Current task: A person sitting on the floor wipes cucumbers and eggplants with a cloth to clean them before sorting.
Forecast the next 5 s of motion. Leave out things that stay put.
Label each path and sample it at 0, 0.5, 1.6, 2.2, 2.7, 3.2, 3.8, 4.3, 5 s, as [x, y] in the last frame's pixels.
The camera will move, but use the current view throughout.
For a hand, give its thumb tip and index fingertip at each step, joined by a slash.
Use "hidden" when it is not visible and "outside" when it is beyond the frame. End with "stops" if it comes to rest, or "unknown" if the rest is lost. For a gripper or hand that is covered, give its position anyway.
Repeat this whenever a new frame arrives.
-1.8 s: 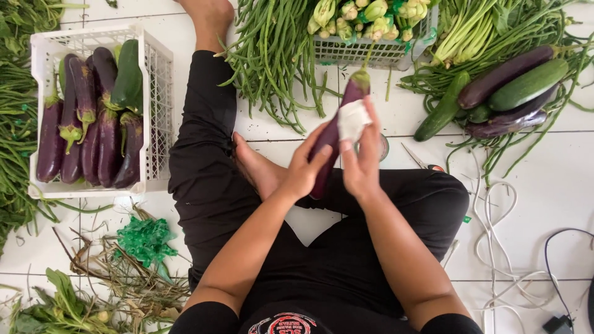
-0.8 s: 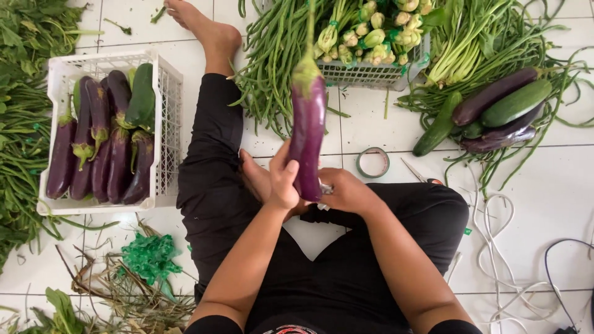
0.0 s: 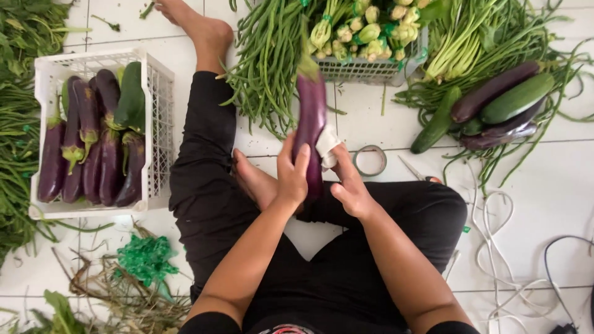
long purple eggplant: [311, 122] [300, 111] [314, 130] [342, 150] [243, 122] [276, 118] [336, 125] [246, 118] [281, 139]
white cloth: [328, 146] [324, 186] [399, 128] [362, 132] [331, 158] [347, 167] [337, 148] [319, 165] [326, 171]
left hand: [309, 147]/[313, 136] [305, 142]/[296, 121] [314, 152]/[310, 134] [332, 173]/[336, 144] [295, 157]/[251, 110] [308, 161]/[270, 117] [332, 174]/[323, 125] [296, 160]/[243, 121] [309, 161]/[280, 128]
right hand: [332, 189]/[327, 146] [323, 192]/[316, 172] [427, 136]/[406, 115] [349, 156]/[354, 132] [331, 177]/[329, 142] [355, 162]/[352, 164] [332, 169]/[326, 152] [332, 166]/[321, 147] [327, 177]/[327, 167]

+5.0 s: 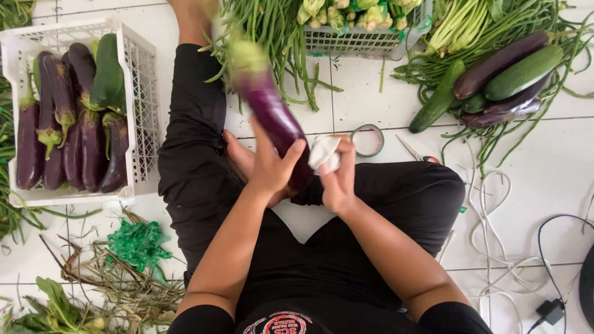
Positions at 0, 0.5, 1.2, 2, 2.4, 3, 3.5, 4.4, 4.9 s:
long purple eggplant: [276, 119] [342, 142] [279, 118] [353, 150] [289, 109] [335, 128] [338, 144] [261, 119] [304, 115]
white cloth: [324, 153] [354, 137] [335, 185] [409, 110] [307, 141] [365, 114] [376, 109] [323, 161] [343, 135]
left hand: [306, 143]/[275, 107] [337, 151]/[337, 131] [313, 144]/[270, 105] [335, 154]/[353, 137] [280, 122]/[292, 98] [322, 139]/[330, 114] [329, 149]/[336, 127] [297, 133]/[273, 104] [321, 141]/[304, 109]
right hand: [326, 160]/[325, 149] [353, 141]/[359, 135] [338, 127]/[320, 136] [396, 122]/[420, 99] [312, 156]/[307, 138] [352, 131]/[356, 117] [367, 119]/[386, 100] [337, 123]/[338, 117] [349, 124]/[345, 115]

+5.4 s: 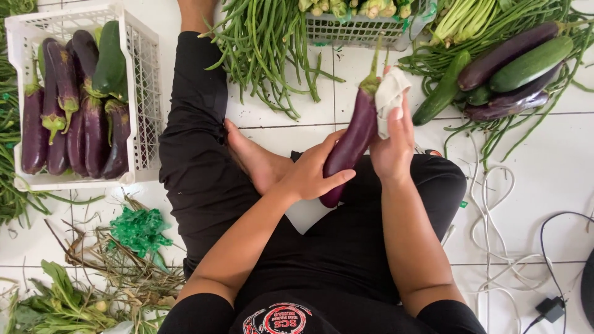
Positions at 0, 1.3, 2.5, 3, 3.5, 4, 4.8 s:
long purple eggplant: [353, 141] [253, 93] [231, 92] [278, 155] [307, 135] [318, 151] [286, 114]
white cloth: [390, 97] [312, 136] [280, 163] [292, 151] [305, 139] [320, 126] [301, 146]
left hand: [354, 176]/[349, 131] [251, 120]/[257, 92] [243, 122]/[233, 88] [294, 176]/[267, 135] [309, 174]/[289, 128] [323, 174]/[317, 134] [302, 165]/[270, 113]
right hand: [394, 109]/[397, 78] [310, 153]/[314, 129] [285, 171]/[272, 157] [306, 152]/[273, 143] [316, 138]/[288, 138] [327, 151]/[324, 118] [320, 145]/[310, 156]

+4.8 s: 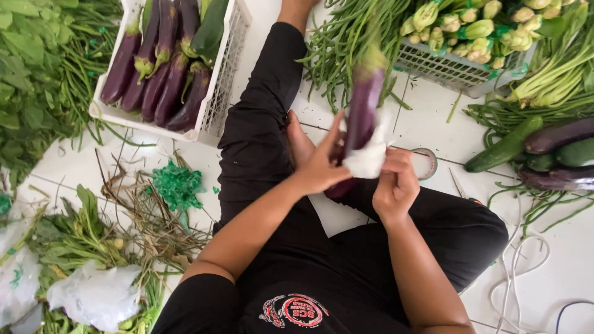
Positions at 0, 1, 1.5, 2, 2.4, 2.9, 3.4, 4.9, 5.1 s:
long purple eggplant: [360, 121] [343, 140] [220, 49] [191, 28] [188, 32] stops
white cloth: [368, 153] [349, 188] [348, 184] [347, 183] [345, 184] [340, 183] [441, 153] [441, 166] [444, 161]
green cucumber: [505, 146] [505, 146] [505, 146] [505, 146] [505, 146] [505, 146] [505, 146] [477, 116] [487, 113]
left hand: [360, 171]/[344, 116] [332, 175]/[332, 141] [224, 85]/[188, 39] [188, 43]/[173, 21] [208, 47]/[189, 23] [293, 98]/[274, 76] [288, 108]/[270, 78] [283, 99]/[265, 80] [281, 107]/[258, 86]
right hand: [387, 157]/[375, 164] [352, 161]/[371, 129] [345, 157]/[346, 134] [337, 153]/[337, 140] [329, 165]/[328, 146] [324, 169]/[325, 157] [451, 123]/[466, 121] [460, 130]/[455, 125] [468, 127]/[463, 122]

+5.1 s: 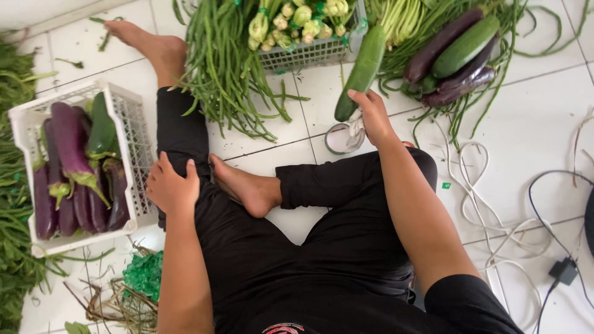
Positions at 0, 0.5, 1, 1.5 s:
white cloth: [355, 130] [359, 133] [344, 132] [355, 106]
green cucumber: [362, 72] [368, 72] [366, 63] [346, 43]
left hand: [191, 162]/[162, 155] [254, 169]/[246, 149] [369, 87]/[352, 60] [360, 49]/[352, 44]
right hand: [352, 92]/[351, 88] [357, 95]/[355, 90] [341, 106]/[341, 93] [375, 100]/[375, 78]

